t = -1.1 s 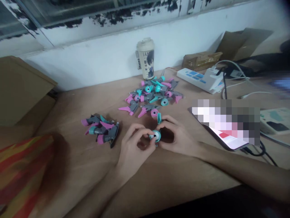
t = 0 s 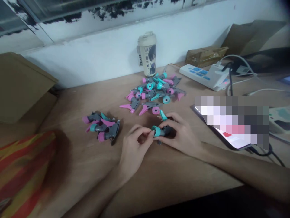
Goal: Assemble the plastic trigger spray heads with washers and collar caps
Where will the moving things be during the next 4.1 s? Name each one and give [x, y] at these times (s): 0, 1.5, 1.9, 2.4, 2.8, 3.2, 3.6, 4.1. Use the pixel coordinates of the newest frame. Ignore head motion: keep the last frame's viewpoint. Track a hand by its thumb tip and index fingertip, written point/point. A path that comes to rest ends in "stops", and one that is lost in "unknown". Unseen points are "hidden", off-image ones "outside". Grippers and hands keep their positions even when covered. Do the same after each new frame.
teal and grey spray head: [162, 129] [97, 122] [96, 127] stops
teal and grey spray head: [162, 97] [162, 97] [162, 97] [157, 96] [154, 124] [158, 133] [167, 138] [169, 146]
left hand: [152, 134]/[153, 137] [103, 118]/[103, 117] [165, 103]/[164, 98] [166, 100]/[162, 94] [155, 135]/[150, 127] [157, 139]/[150, 130] [154, 137]/[156, 136] [159, 149]/[156, 144]
right hand: [157, 137]/[160, 130] [160, 123]/[160, 120] [160, 124]/[160, 123] [154, 136]/[149, 124] [163, 121]/[157, 107] [156, 142]/[148, 128] [159, 133]/[158, 130] [157, 138]/[159, 141]

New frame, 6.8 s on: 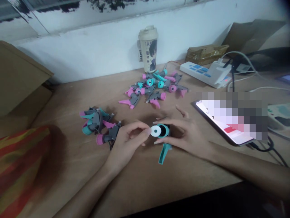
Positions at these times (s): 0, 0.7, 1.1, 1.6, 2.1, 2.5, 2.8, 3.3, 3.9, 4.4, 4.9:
teal and grey spray head: [165, 136] [166, 140] [167, 140] [167, 138] [154, 117] [101, 131] [85, 146] stops
teal and grey spray head: hidden hidden hidden hidden hidden hidden hidden hidden hidden [169, 79] [163, 137]
white washer: [156, 131] [159, 137] [159, 137] hidden hidden hidden hidden hidden hidden hidden hidden
left hand: [152, 130]/[153, 137] [155, 140]/[158, 135] [155, 140]/[158, 138] [156, 137]/[156, 140] [165, 155]/[152, 166] [165, 154]/[157, 161] [162, 147]/[156, 154] [158, 141]/[154, 149] [156, 139]/[153, 147] [156, 140]/[152, 147] [162, 141]/[161, 137]
right hand: [157, 144]/[157, 127] [156, 146]/[155, 132] [157, 146]/[155, 132] [155, 143]/[154, 130] [140, 121]/[144, 114] [81, 136]/[92, 114] [143, 99]/[144, 96] [160, 88]/[160, 83] [157, 88]/[158, 89] [155, 86]/[159, 85] [166, 147]/[156, 136]

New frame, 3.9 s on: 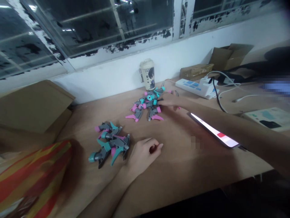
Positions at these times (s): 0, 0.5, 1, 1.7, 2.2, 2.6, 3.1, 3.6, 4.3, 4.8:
teal and grey spray head: hidden [167, 95] [165, 143] [159, 139] [161, 140] [163, 139] [165, 138] [167, 135] [166, 141] [165, 142]
white washer: hidden hidden hidden hidden hidden hidden hidden [156, 135] [164, 142] [163, 143]
left hand: [160, 146]/[157, 153] [160, 146]/[157, 152] [164, 146]/[163, 143] [160, 143]/[159, 138] [158, 148]/[161, 140] [158, 146]/[159, 137] [154, 143]/[156, 145] [153, 135]/[155, 140] [159, 144]/[159, 145] [160, 145]/[161, 145]
right hand: [158, 102]/[159, 103] [156, 101]/[160, 100] [168, 152]/[159, 143] [160, 145]/[159, 141] [163, 146]/[162, 142] [164, 145]/[163, 139] [163, 143]/[164, 139] [164, 142]/[164, 136] [162, 147]/[161, 141] [164, 147]/[163, 141]

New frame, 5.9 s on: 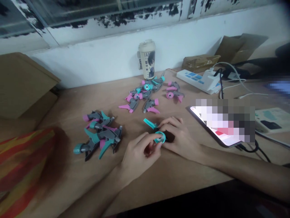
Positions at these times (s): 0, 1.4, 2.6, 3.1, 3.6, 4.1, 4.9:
teal and grey spray head: [160, 134] [107, 124] stops
teal and grey spray head: hidden hidden [161, 73] [163, 131] [159, 131] [158, 130] [155, 134]
white washer: hidden hidden hidden [160, 130] [156, 131] [153, 132] hidden
left hand: [158, 143]/[162, 139] [154, 145]/[153, 148] [152, 144]/[153, 147] [149, 134]/[147, 133] [156, 133]/[155, 131] [152, 133]/[154, 134] [155, 139]/[156, 138]
right hand: [159, 139]/[160, 136] [111, 136]/[109, 122] [154, 77]/[156, 69] [159, 137]/[155, 129] [153, 138]/[147, 127] [155, 137]/[152, 129] [157, 142]/[149, 134]

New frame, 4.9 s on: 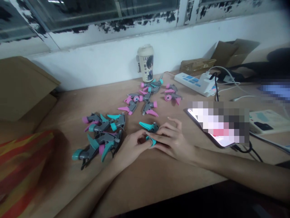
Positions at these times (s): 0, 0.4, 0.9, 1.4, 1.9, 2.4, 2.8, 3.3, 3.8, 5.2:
teal and grey spray head: [153, 136] [152, 134] [155, 137] [158, 137] [159, 137] [156, 132] [156, 136] [158, 137] [158, 134] [101, 129]
left hand: [153, 141]/[154, 140] [151, 140]/[151, 142] [150, 141]/[151, 144] [151, 142]/[149, 136] [149, 141]/[151, 144] [148, 134]/[149, 139] [150, 138]/[150, 137] [151, 140]/[153, 138] [150, 139]/[152, 138] [148, 144]/[150, 145]
right hand: [155, 144]/[147, 136] [154, 143]/[146, 135] [152, 146]/[151, 139] [156, 141]/[154, 137] [155, 141]/[155, 138] [155, 142]/[155, 131] [153, 146]/[153, 133] [154, 145]/[153, 135] [155, 145]/[153, 133] [130, 104]/[132, 97]

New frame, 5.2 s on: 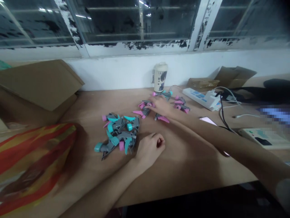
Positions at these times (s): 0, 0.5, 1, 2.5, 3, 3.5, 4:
pile of pink and teal spray heads: [161, 106] [161, 106] hidden hidden [164, 110] [172, 111] [172, 109]

